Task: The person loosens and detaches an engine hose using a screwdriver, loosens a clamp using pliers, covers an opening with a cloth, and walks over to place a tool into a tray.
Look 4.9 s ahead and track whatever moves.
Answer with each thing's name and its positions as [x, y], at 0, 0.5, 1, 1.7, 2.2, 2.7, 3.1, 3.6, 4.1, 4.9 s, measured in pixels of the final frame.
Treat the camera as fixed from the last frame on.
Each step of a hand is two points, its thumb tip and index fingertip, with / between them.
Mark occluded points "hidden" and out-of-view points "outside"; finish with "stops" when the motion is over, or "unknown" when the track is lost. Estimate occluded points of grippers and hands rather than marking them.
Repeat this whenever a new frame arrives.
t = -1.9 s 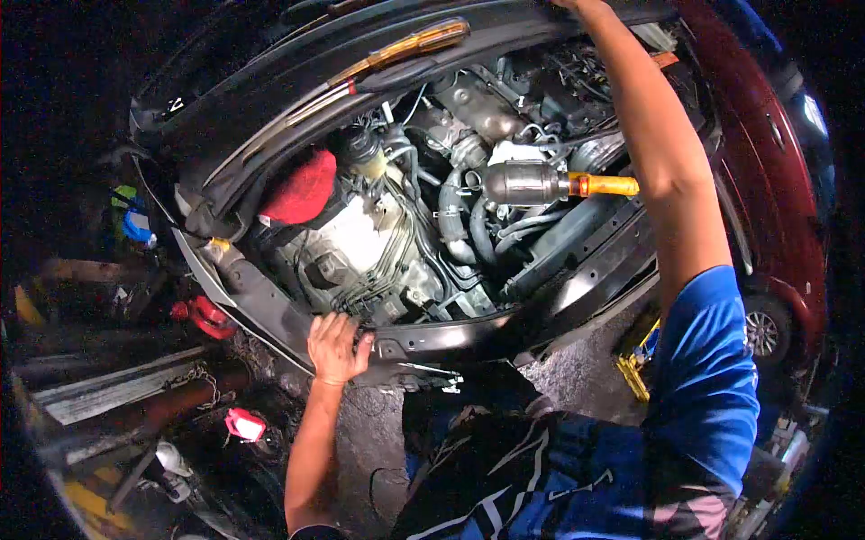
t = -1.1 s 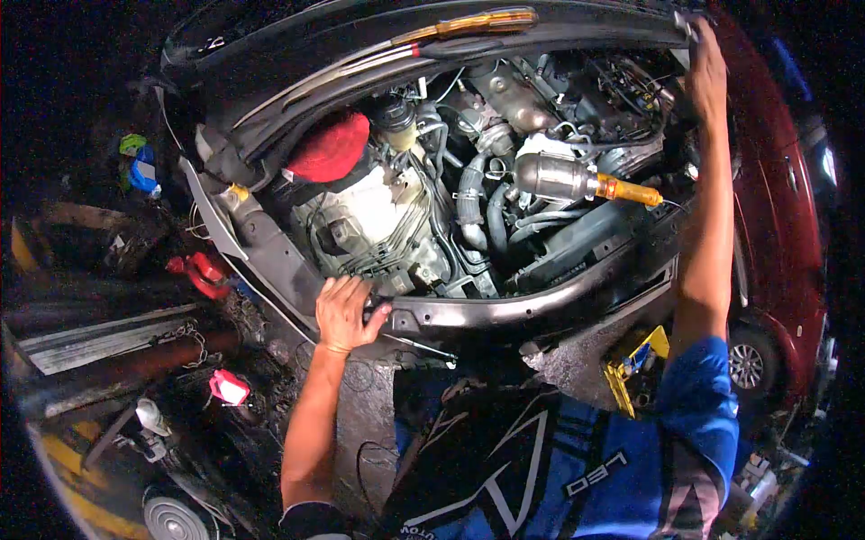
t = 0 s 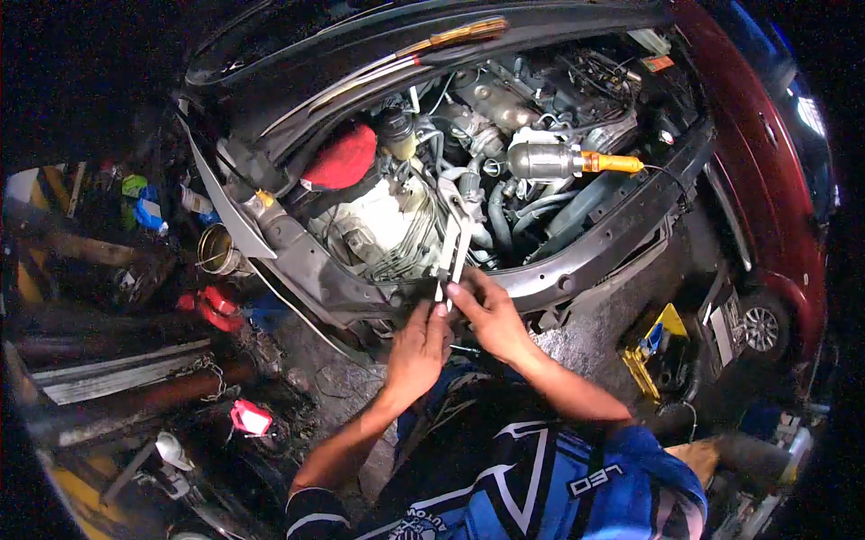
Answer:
silver slip-joint pliers: [456, 232] [433, 252] [407, 227] [445, 225] [454, 223] [458, 230] [465, 227] [467, 223] [475, 217] [474, 218]
left hand: [438, 307]/[445, 318] [417, 296]/[401, 270] [409, 242]/[411, 238] [453, 218]/[445, 230] [455, 219]/[456, 239] [451, 232]/[452, 237] [452, 231]/[455, 235] [442, 225]/[439, 238] [468, 238]/[479, 223] [445, 219]/[437, 220]
right hand: [459, 286]/[458, 283] [464, 304]/[458, 286] [467, 366]/[461, 355] [449, 244]/[438, 243] [445, 246]/[447, 249] [456, 258]/[455, 260] [458, 242]/[459, 240] [465, 230]/[459, 229] [457, 240]/[449, 234] [467, 221]/[456, 220]

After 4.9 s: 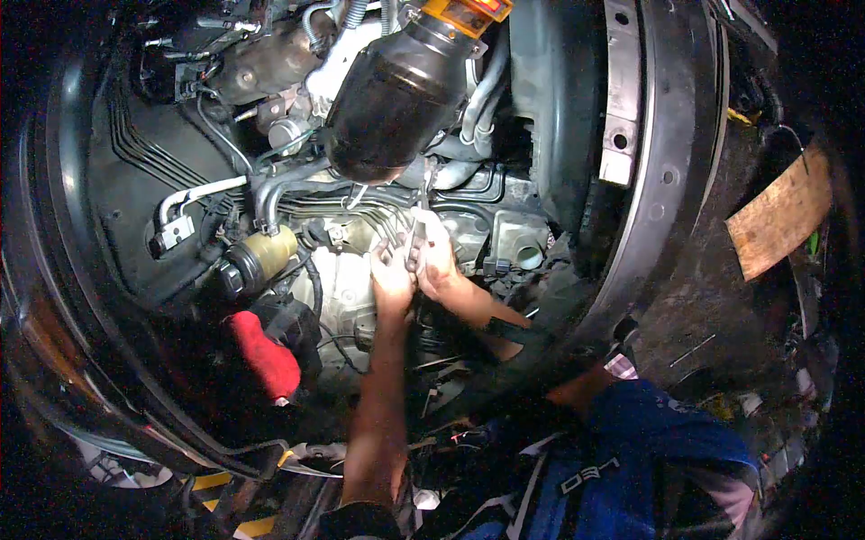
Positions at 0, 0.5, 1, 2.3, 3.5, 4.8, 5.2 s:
silver slip-joint pliers: [424, 197] [421, 196] [421, 198] [413, 202] [185, 412] [515, 431] [374, 449]
left hand: [399, 243]/[396, 240] [422, 242]/[419, 220] [408, 255]/[403, 238] [390, 237]/[403, 238] [270, 512]/[250, 502] [469, 502]/[438, 484] [371, 515]/[356, 494]
right hand: [420, 220]/[410, 230] [426, 236]/[416, 232] [413, 227]/[404, 221] [396, 232]/[393, 237] [453, 311]/[442, 298] [445, 528]/[439, 494] [433, 527]/[424, 497]

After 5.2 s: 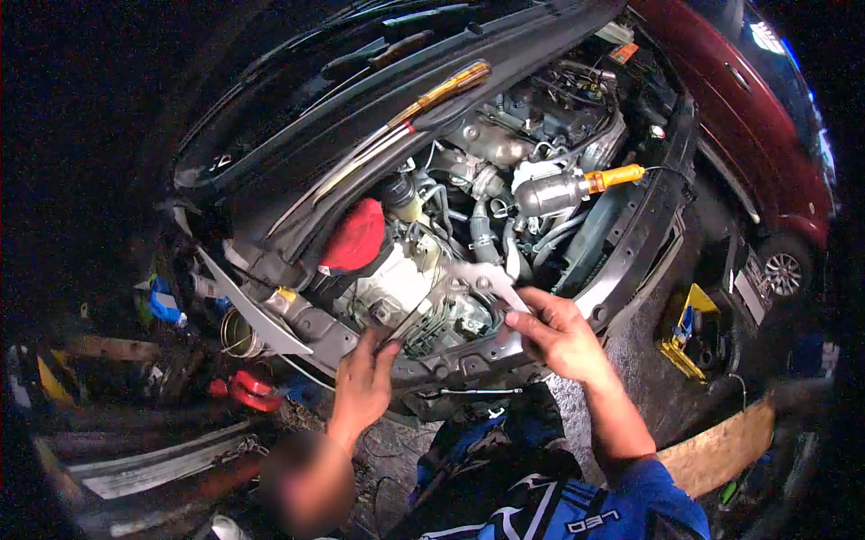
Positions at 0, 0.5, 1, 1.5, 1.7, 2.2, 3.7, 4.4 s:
silver slip-joint pliers: [469, 281] [314, 178] [290, 176] stops
red and grey cloth: [354, 235] [354, 235] [354, 235] [354, 235] [354, 235] [354, 235] [471, 309] [478, 293]
left hand: [394, 344]/[387, 327] [438, 356]/[436, 341] [441, 384]/[436, 367] [409, 320]/[399, 304] [385, 269]/[380, 258] [309, 229]/[304, 216] [461, 313]/[457, 300] [468, 249]/[462, 235]
right hand: [509, 316]/[502, 305] [362, 197]/[344, 175] [312, 154]/[291, 145] [357, 146]/[342, 101] [382, 149]/[366, 102] [471, 347]/[464, 330] [473, 375]/[471, 361] [492, 283]/[487, 285]

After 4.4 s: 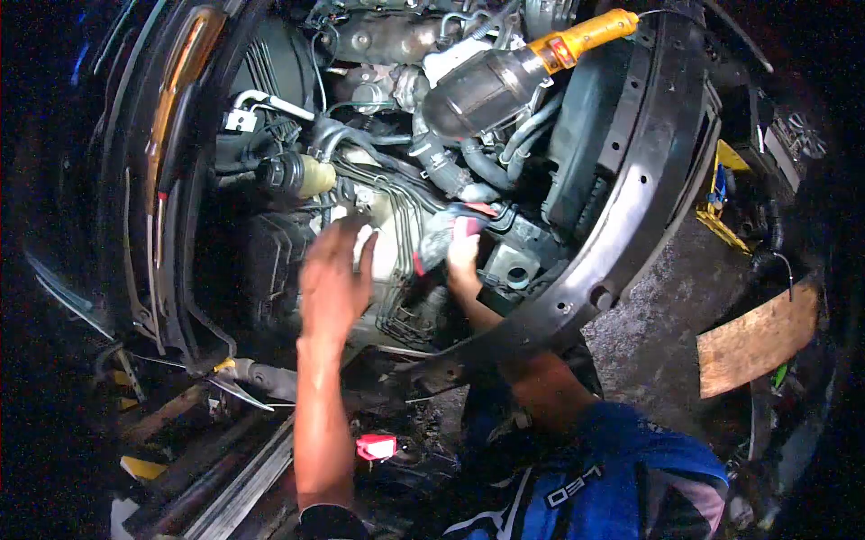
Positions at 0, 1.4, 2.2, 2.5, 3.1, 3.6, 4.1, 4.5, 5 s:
red and grey cloth: [450, 232] [464, 194] [468, 194] [469, 192] [459, 189] [456, 213] [456, 283] [509, 309] [570, 339]
left hand: [371, 242]/[359, 221] [315, 229]/[305, 216] [313, 219]/[306, 214] [314, 220]/[307, 215] [313, 221]/[300, 213] [310, 216]/[297, 213] [305, 218]/[298, 214] [304, 219]/[293, 215] [392, 393]/[367, 375]
right hand: [461, 219]/[458, 219] [496, 186]/[487, 178] [494, 178]/[479, 172] [496, 181]/[481, 176] [494, 176]/[479, 172] [477, 190]/[462, 193] [455, 296]/[454, 260] [506, 367]/[492, 343] [564, 352]/[565, 333]

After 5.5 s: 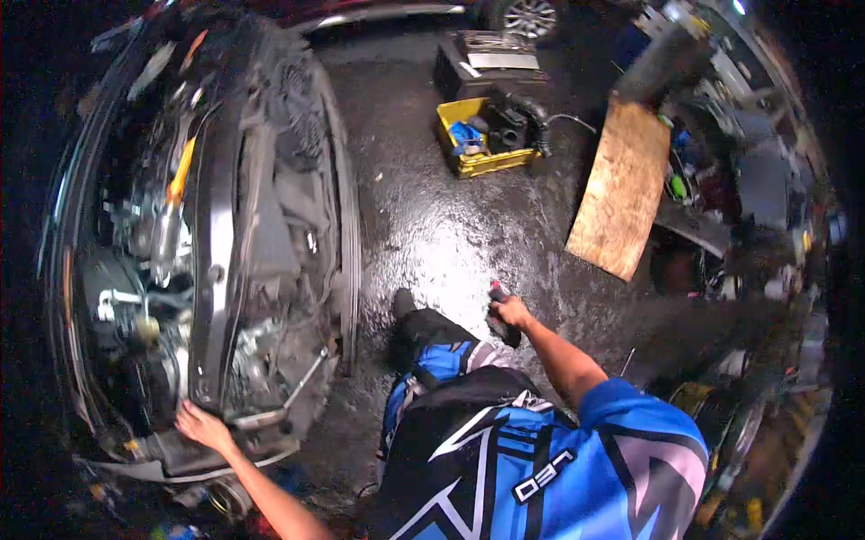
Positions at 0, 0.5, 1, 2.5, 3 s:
red and grey cloth: [501, 310] [542, 309] [578, 188] [473, 60] [492, 45]
left hand: [190, 403]/[181, 400] [361, 186]/[333, 169] [470, 189]/[453, 188] [411, 40]/[408, 43] [441, 33]/[439, 35]
right hand: [489, 307]/[489, 306] [538, 309]/[532, 308] [574, 182]/[573, 188] [480, 54]/[483, 62] [495, 42]/[497, 49]

